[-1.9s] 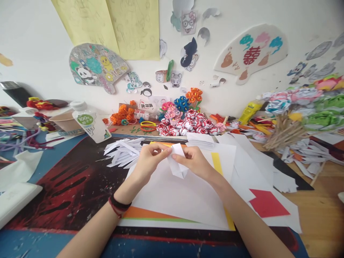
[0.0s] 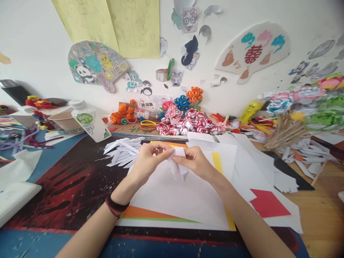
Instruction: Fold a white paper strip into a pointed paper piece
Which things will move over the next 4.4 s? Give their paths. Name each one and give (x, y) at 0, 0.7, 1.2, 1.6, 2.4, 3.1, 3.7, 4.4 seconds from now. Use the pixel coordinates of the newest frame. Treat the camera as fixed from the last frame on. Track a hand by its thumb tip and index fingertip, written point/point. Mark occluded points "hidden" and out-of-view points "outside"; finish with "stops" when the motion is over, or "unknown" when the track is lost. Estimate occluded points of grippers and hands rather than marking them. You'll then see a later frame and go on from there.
left hand: (174, 150)/(171, 153) (173, 149)/(171, 152) (173, 149)/(171, 154) (172, 150)/(170, 155) (173, 150)/(172, 154) (172, 148)/(172, 151) (172, 149)/(170, 155) (173, 152)/(168, 161)
right hand: (174, 158)/(175, 166) (174, 157)/(175, 166) (173, 155)/(174, 163) (174, 156)/(174, 161) (173, 155)/(172, 160) (174, 156)/(175, 162) stops

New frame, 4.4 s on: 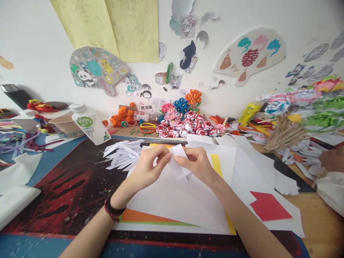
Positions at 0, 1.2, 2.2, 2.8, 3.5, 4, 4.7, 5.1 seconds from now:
white folded paper piece: (179, 162) (181, 142) (176, 140) (172, 143) (175, 142) (176, 141) (174, 139) (178, 140)
left hand: (171, 155)/(166, 163) (174, 152)/(170, 155) (176, 156)/(174, 158) (177, 155)/(175, 161) (175, 152)/(174, 163) (173, 150)/(171, 161) (171, 149)/(169, 160) (164, 150)/(169, 143)
right hand: (175, 159)/(175, 163) (176, 153)/(174, 153) (179, 149)/(180, 156) (178, 152)/(179, 162) (181, 150)/(182, 163) (177, 156)/(180, 166) (176, 156)/(178, 166) (181, 147)/(183, 159)

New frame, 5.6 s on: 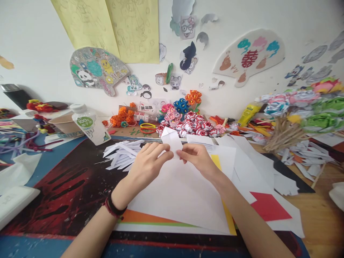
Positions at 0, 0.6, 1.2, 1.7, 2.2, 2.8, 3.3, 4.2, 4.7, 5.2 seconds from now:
white folded paper piece: (172, 141) (175, 138) (175, 140) (175, 140) (177, 142) (177, 143) (177, 142) (177, 141) (181, 139) (183, 139)
left hand: (167, 156)/(173, 157) (172, 151)/(162, 133) (172, 151)/(170, 153) (171, 151)/(169, 152) (173, 153)/(172, 155) (173, 153)/(172, 158) (172, 151)/(172, 159) (174, 154)/(173, 164) (178, 156)/(175, 164) (177, 155)/(177, 164)
right hand: (178, 153)/(179, 157) (176, 154)/(174, 152) (175, 158)/(171, 152) (174, 161)/(169, 154) (174, 158)/(170, 157) (175, 157)/(173, 156) (177, 156)/(175, 157) (178, 155)/(175, 155) (179, 154)/(177, 156) (179, 152)/(179, 155)

